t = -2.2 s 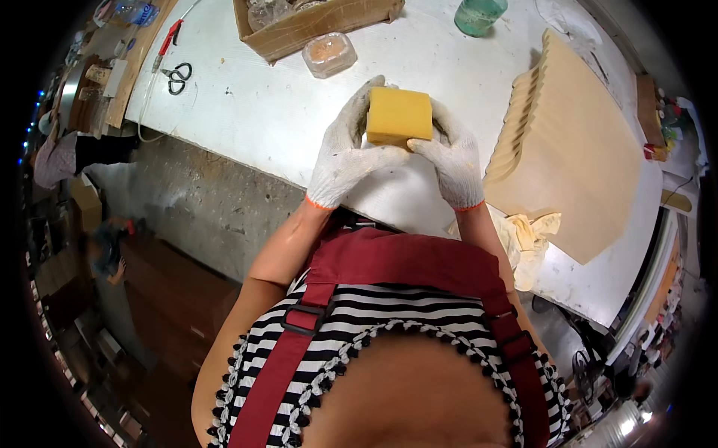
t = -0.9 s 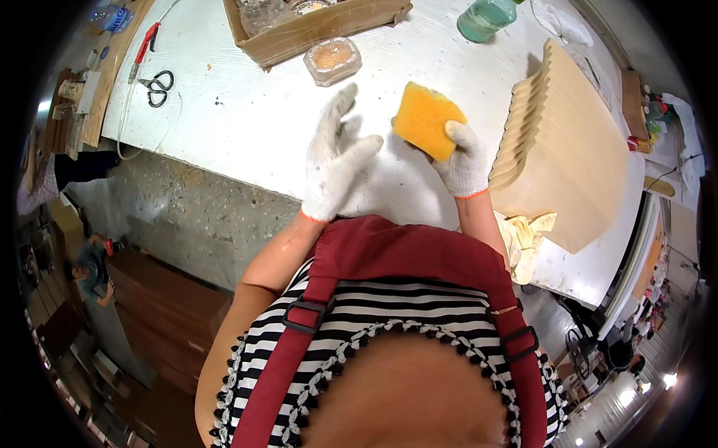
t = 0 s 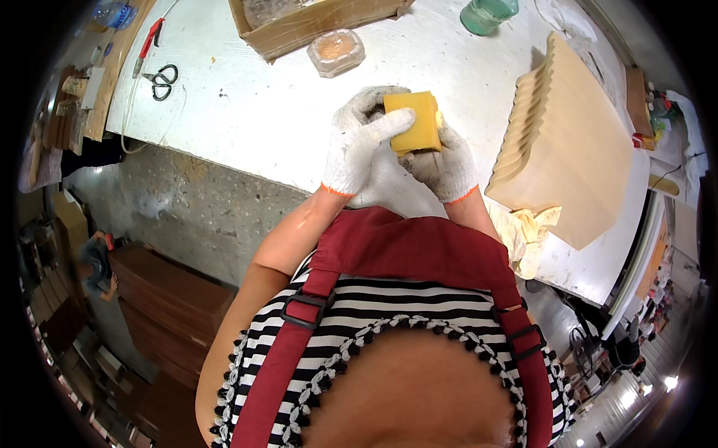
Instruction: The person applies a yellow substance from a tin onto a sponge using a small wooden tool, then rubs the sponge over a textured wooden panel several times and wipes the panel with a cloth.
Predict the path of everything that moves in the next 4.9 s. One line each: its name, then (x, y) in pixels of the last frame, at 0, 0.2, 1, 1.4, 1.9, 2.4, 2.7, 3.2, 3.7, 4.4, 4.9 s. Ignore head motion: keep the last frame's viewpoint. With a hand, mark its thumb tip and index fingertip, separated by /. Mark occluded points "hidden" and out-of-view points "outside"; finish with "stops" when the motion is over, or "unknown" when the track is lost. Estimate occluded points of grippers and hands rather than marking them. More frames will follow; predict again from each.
yellow sponge: (413, 121) (415, 132) (331, 89) (314, 93) (294, 74) (288, 81) (280, 93) (306, 61) stops
small spatula with wooden handle: hidden hidden (307, 3) (307, 3) (307, 3) (308, 7) (308, 9) outside outside hidden hidden
left hand: (407, 117)/(401, 94) (385, 103)/(397, 92) (340, 99)/(321, 79) (321, 105)/(304, 84) (306, 83)/(277, 71) (302, 91)/(278, 78) (291, 102)/(271, 87) (322, 73)/(298, 44) (319, 75)/(296, 47) (314, 82)/(293, 54) (312, 81)/(292, 54)
right hand: (441, 119)/(410, 107) (441, 122)/(410, 115) outside outside outside (319, 4)/outside (319, 12)/(325, 12) outside outside outside outside

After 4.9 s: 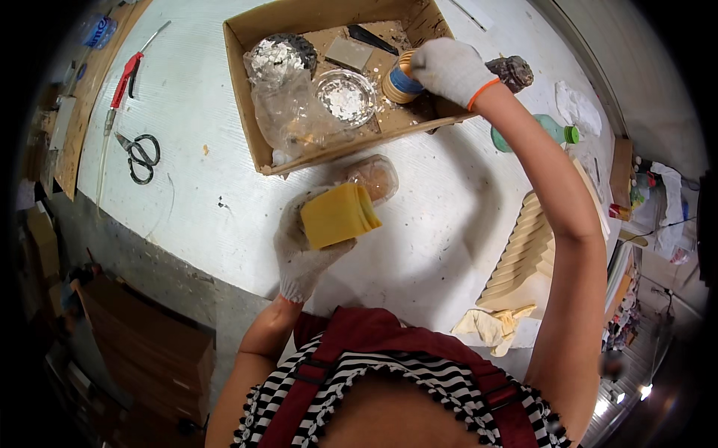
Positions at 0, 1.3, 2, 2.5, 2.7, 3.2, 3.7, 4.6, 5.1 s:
right hand: (423, 70)/(428, 68) (422, 56)/(426, 55) (421, 59)/(423, 60) (417, 67)/(425, 64) (422, 67)/(425, 66) (423, 63)/(426, 65) (422, 68)/(428, 66) stops

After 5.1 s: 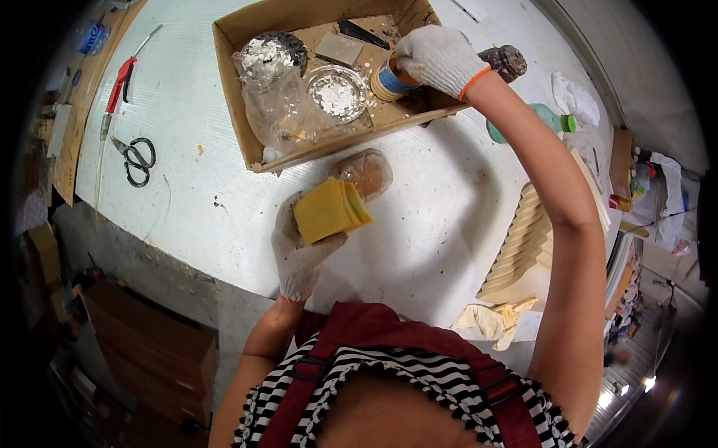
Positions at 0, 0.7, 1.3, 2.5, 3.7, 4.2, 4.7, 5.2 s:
yellow sponge: (332, 211) (334, 211) (331, 211) (379, 65) (400, 63) (382, 52) (368, 53) (370, 49)
small spatula with wooden handle: hidden (405, 48) (410, 56) (481, 61) (449, 87) (455, 61) (462, 61) (470, 60)
left hand: (344, 235)/(314, 192) (346, 238)/(316, 194) (344, 238)/(313, 195) (396, 90)/(369, 53) (413, 90)/(385, 53) (402, 79)/(366, 47) (376, 58)/(355, 38) (392, 72)/(359, 43)
right hand: (409, 59)/(414, 59) (408, 50)/(413, 48) (415, 51)/(418, 49) (499, 74)/(487, 70) (469, 105)/(460, 99) (475, 69)/(468, 70) (416, 61)/(419, 61) (485, 71)/(475, 68)

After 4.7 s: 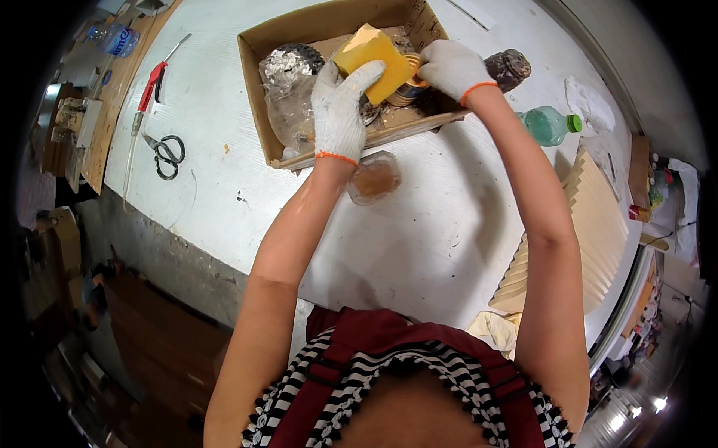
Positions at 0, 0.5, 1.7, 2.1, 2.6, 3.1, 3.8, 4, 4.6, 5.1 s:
yellow sponge: (374, 62) (376, 58) (392, 64) (390, 65) (380, 59) (379, 59) (388, 62) (386, 63) (392, 66) (396, 66)
small spatula with wooden handle: (464, 66) (471, 65) (457, 65) (442, 85) (448, 61) (421, 67) (472, 65) (434, 75) (429, 75) (448, 66)
left hand: (379, 65)/(362, 49) (396, 79)/(367, 53) (408, 87)/(376, 61) (405, 87)/(376, 63) (398, 79)/(363, 54) (400, 80)/(364, 52) (405, 84)/(372, 56) (405, 84)/(371, 56) (409, 87)/(378, 65) (410, 87)/(379, 64)
right hand: (424, 69)/(428, 69) (485, 74)/(477, 72) (467, 82)/(464, 76) (463, 99)/(457, 90) (463, 66)/(458, 62) (427, 68)/(429, 68) (488, 75)/(477, 71) (452, 85)/(442, 81) (445, 85)/(435, 84) (457, 83)/(463, 65)

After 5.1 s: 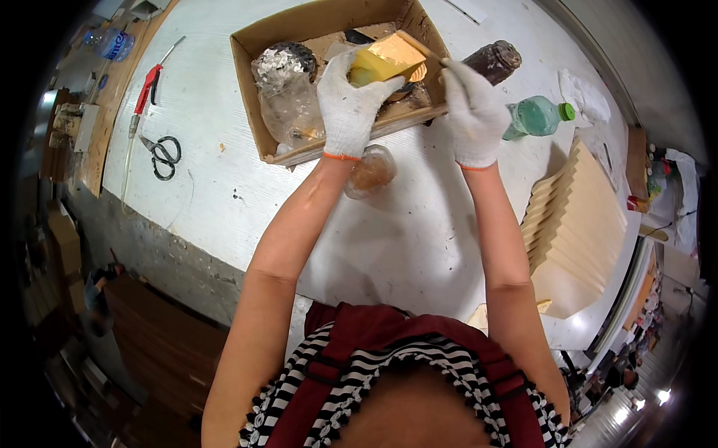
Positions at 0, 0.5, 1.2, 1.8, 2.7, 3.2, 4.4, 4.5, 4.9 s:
small spatula with wooden handle: (436, 58) (425, 78) (444, 72) (419, 67) (445, 61) (456, 58) (428, 65) (440, 63) (424, 79)
left hand: (400, 81)/(369, 60) (401, 83)/(371, 59) (400, 81)/(373, 55) (405, 82)/(379, 59) (397, 77)/(366, 46) (394, 77)/(363, 47) (401, 81)/(365, 52) (401, 81)/(365, 51) (399, 78)/(370, 55)
right hand: (446, 74)/(451, 57) (443, 88)/(434, 84) (459, 82)/(448, 79) (437, 87)/(437, 70) (415, 59)/(419, 60) (473, 62)/(468, 62) (438, 73)/(434, 75) (450, 74)/(444, 74) (438, 101)/(439, 88)

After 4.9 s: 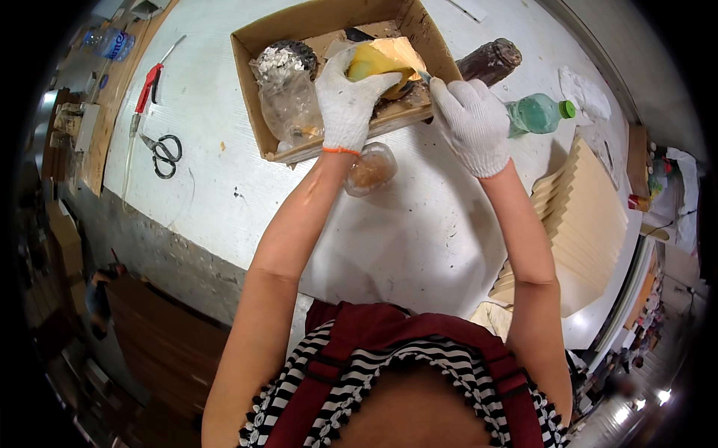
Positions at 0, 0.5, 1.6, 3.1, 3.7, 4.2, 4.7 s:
yellow sponge: (381, 63) (385, 55) (380, 56) (386, 61) (320, 72) (348, 51) (346, 44)
small spatula with wooden handle: (423, 75) (418, 72) (434, 80) (467, 70) (448, 67) (434, 65) (431, 65)
left hand: (398, 74)/(369, 52) (399, 74)/(367, 50) (394, 74)/(366, 53) (395, 72)/(368, 44) (314, 74)/(326, 63) (291, 49)/(339, 44) (317, 50)/(343, 41)
right hand: (437, 97)/(438, 83) (433, 84)/(430, 83) (446, 91)/(441, 90) (476, 82)/(470, 80) (413, 62)/(414, 61) (450, 69)/(445, 68) (446, 69)/(443, 67)

